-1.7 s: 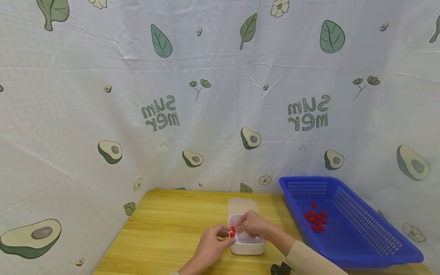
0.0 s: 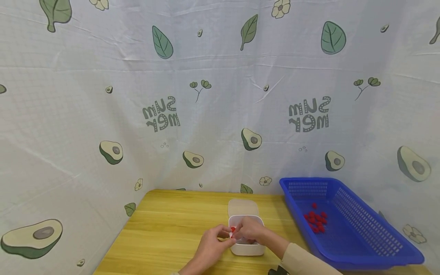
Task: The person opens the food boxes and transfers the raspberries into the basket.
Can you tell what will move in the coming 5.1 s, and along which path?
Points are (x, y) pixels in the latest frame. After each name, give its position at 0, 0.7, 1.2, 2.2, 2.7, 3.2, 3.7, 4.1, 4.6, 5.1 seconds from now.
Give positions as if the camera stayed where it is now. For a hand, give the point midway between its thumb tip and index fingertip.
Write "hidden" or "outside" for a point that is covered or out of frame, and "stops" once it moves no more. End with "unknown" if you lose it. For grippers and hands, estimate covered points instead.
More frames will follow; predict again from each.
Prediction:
red raspberry: (234, 236) (234, 236) (237, 227) (259, 204) (277, 196) (295, 193) (309, 202) (313, 209) hidden hidden
right hand: (242, 240) (244, 237) (246, 228) (269, 205) (288, 198) (308, 199) (328, 203) (332, 208) (333, 208) (312, 202)

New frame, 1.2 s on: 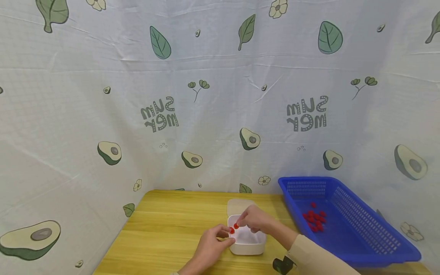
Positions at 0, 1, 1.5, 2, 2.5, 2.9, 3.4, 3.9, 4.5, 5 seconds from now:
red raspberry: (236, 226) (258, 203) (276, 195) (293, 192) (307, 200) (312, 208) hidden hidden hidden hidden
right hand: (245, 228) (268, 204) (286, 197) (306, 198) (326, 202) (331, 206) (331, 207) (310, 201) (285, 200) (265, 208)

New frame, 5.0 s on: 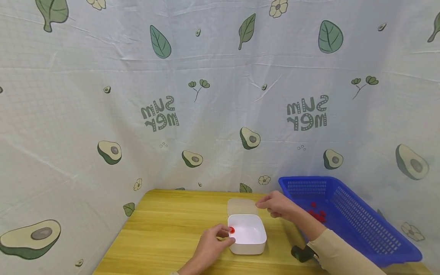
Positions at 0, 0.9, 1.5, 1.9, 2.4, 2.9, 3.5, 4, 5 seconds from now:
red raspberry: (232, 230) (232, 230) (232, 230) (232, 230) (232, 230) (232, 233) (231, 233) (232, 230) (247, 217)
right hand: (265, 208) (247, 223) (243, 228) (242, 230) (242, 233) (240, 234) (242, 237) (242, 234) (255, 221)

